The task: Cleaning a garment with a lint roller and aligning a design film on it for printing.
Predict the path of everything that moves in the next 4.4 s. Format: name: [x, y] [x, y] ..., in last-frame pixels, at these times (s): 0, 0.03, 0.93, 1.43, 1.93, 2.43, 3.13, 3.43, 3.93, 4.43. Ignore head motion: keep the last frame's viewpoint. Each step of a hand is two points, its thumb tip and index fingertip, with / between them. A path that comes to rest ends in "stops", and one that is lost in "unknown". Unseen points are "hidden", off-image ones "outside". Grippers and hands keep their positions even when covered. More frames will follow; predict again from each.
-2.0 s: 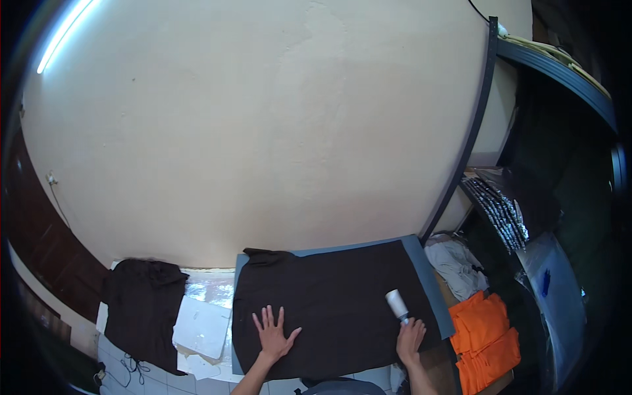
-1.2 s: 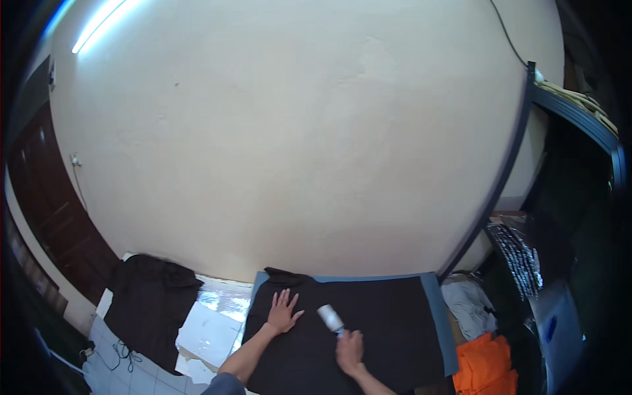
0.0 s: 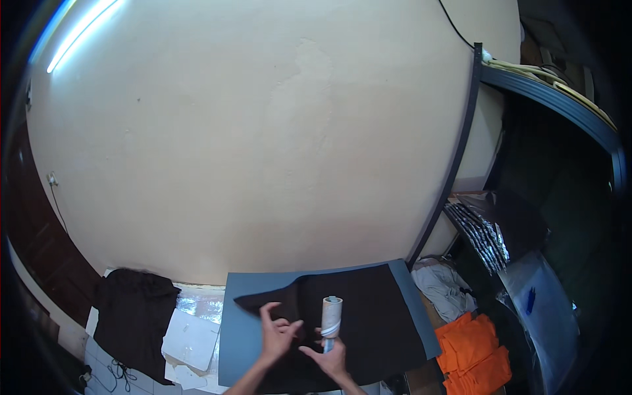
white lint roller: [331, 320] [328, 322] [443, 268] [487, 167] [477, 107] [477, 91] [539, 106] [589, 152] [390, 206] [335, 318]
dark brown T-shirt: [341, 331] [345, 328] [359, 338] [359, 310] [332, 281] [314, 245] [323, 270] [341, 383] [314, 319] [303, 349]
left hand: [291, 319]/[282, 314] [303, 325]/[294, 315] [256, 272]/[262, 266] [237, 240]/[235, 244] [215, 223]/[206, 226] [202, 181]/[197, 185] [172, 176]/[157, 176] [95, 307]/[94, 271] [226, 254]/[214, 243] [291, 342]/[270, 322]
right hand: [310, 346]/[325, 338] [304, 349]/[320, 341] [417, 325]/[438, 317] [458, 229]/[484, 225] [457, 185]/[485, 171] [453, 141]/[482, 149] [520, 193]/[538, 175] [561, 251]/[568, 226] [398, 240]/[411, 233] [342, 333]/[351, 327]

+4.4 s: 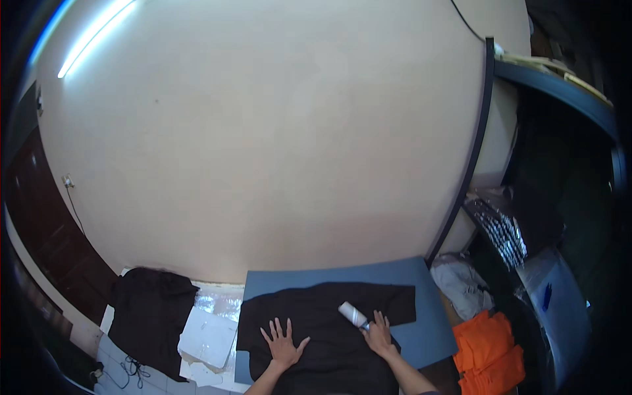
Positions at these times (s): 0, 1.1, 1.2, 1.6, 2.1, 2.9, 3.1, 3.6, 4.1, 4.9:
white lint roller: [354, 316] [375, 314] [374, 320] [391, 320] [388, 324] [412, 309] [368, 321] [405, 304] [388, 318] [420, 320]
dark brown T-shirt: [321, 348] [339, 349] [341, 353] [349, 354] [338, 360] [336, 355] stops
left hand: [309, 341]/[289, 320] [312, 350]/[286, 333] [312, 359]/[285, 343] [332, 354]/[310, 340] [373, 338]/[362, 318] [368, 332]/[358, 313] [365, 330]/[356, 312] [371, 333]/[357, 312] [379, 344]/[356, 317] [379, 346]/[356, 317]
right hand: [360, 331]/[370, 325] [381, 328]/[389, 322] [382, 334]/[388, 328] [392, 338]/[399, 336] [391, 343]/[396, 343] [411, 329]/[413, 330] [376, 338]/[380, 337] [408, 321]/[410, 322] [393, 337]/[396, 334] [418, 339]/[420, 338]

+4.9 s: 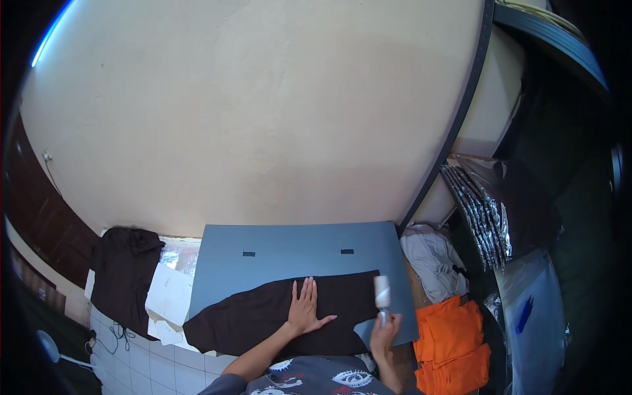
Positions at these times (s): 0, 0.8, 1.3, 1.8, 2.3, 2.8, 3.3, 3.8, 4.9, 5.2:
white lint roller: [382, 294] [384, 279] [328, 289] [391, 275] [353, 304] [358, 288] [381, 278] [324, 297] [351, 253] [351, 248]
dark brown T-shirt: [289, 321] [289, 319] [289, 321] [290, 321] [290, 321] [288, 321] [288, 321] [298, 320] [319, 301] [319, 294]
right hand: [378, 316]/[381, 315] [381, 299]/[385, 300] [334, 310]/[339, 309] [386, 295]/[390, 296] [356, 326]/[361, 325] [358, 311]/[361, 309] [377, 298]/[381, 299] [331, 319]/[340, 306] [359, 271]/[365, 257] [360, 265]/[365, 252]

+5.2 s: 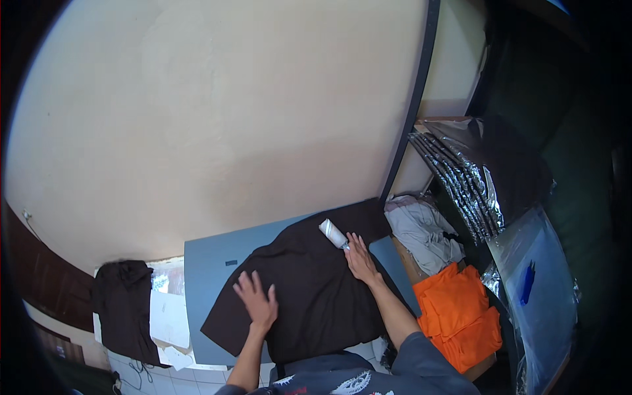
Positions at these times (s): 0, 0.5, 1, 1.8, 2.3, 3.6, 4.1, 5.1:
white lint roller: [334, 235] [336, 234] [311, 246] [245, 288] [226, 325] [230, 319] [308, 285] [309, 268]
dark brown T-shirt: [311, 288] [310, 292] [299, 296] [309, 292] [307, 296] [307, 297] [298, 300] [287, 309]
left hand: [273, 289]/[253, 274] [232, 318]/[210, 304] [234, 341]/[205, 325] [244, 352]/[203, 328] [245, 356]/[202, 331] [243, 360]/[201, 331] [238, 351]/[203, 326] [236, 348]/[208, 337]
right hand: [347, 250]/[349, 236] [347, 250]/[350, 237] [320, 269]/[325, 263] [258, 304]/[263, 300] [243, 334]/[246, 330] [248, 327]/[251, 324] [312, 307]/[317, 306] [322, 282]/[326, 271]

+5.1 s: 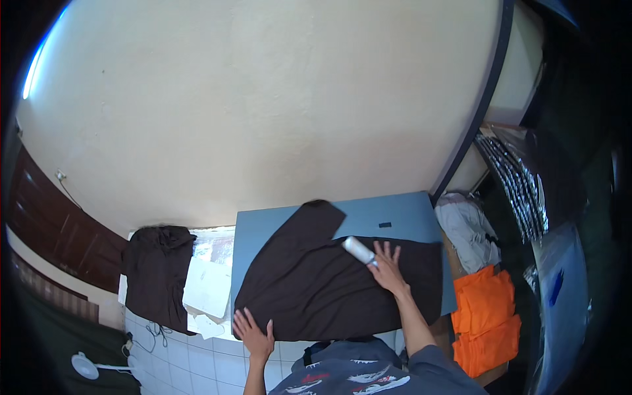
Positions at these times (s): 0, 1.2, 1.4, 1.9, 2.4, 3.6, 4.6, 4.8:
white lint roller: [360, 252] [425, 207] [428, 204] [464, 190] [483, 194] [567, 345] [424, 198] [425, 197]
dark brown T-shirt: [334, 288] [338, 280] [344, 281] [340, 283] [328, 293] [297, 374] [338, 277] [340, 276]
left hand: [274, 322]/[249, 308] [303, 249]/[305, 235] [300, 247]/[297, 236] [284, 247]/[272, 243] [252, 264]/[234, 261] [132, 319]/[128, 312] [255, 226]/[252, 221] [309, 247]/[304, 233]
right hand: [371, 267]/[376, 257] [414, 228]/[422, 227] [415, 227]/[423, 227] [438, 212]/[453, 212] [445, 217]/[462, 219] [548, 298]/[551, 295] [413, 217]/[414, 216] [416, 214]/[417, 216]

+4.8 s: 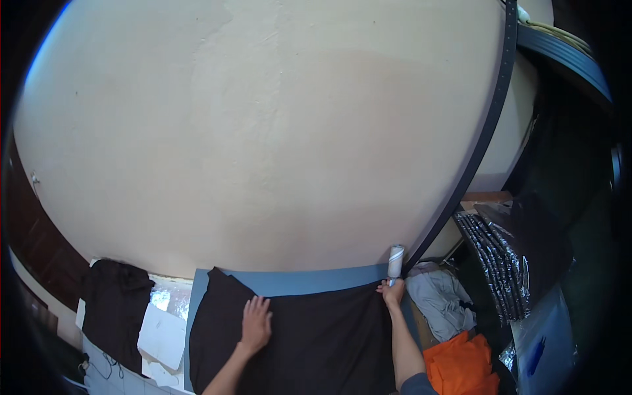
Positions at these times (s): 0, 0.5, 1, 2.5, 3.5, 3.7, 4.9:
white lint roller: [395, 264] [366, 317] [302, 301] [380, 310] [421, 347] [393, 353] [392, 344]
dark brown T-shirt: [301, 344] [300, 341] [294, 341] [296, 343] [293, 344] [291, 347] [285, 347]
left hand: [268, 314]/[263, 299] [289, 321]/[267, 296] [288, 314]/[273, 291] [277, 317]/[258, 296] [247, 358]/[221, 337] [253, 364]/[227, 342] [246, 340]/[225, 320]
right hand: [384, 281]/[386, 284] [370, 334]/[379, 324] [305, 325]/[311, 320] [380, 332]/[381, 331] [414, 367]/[418, 366] [391, 374]/[395, 372] [391, 361]/[398, 358]

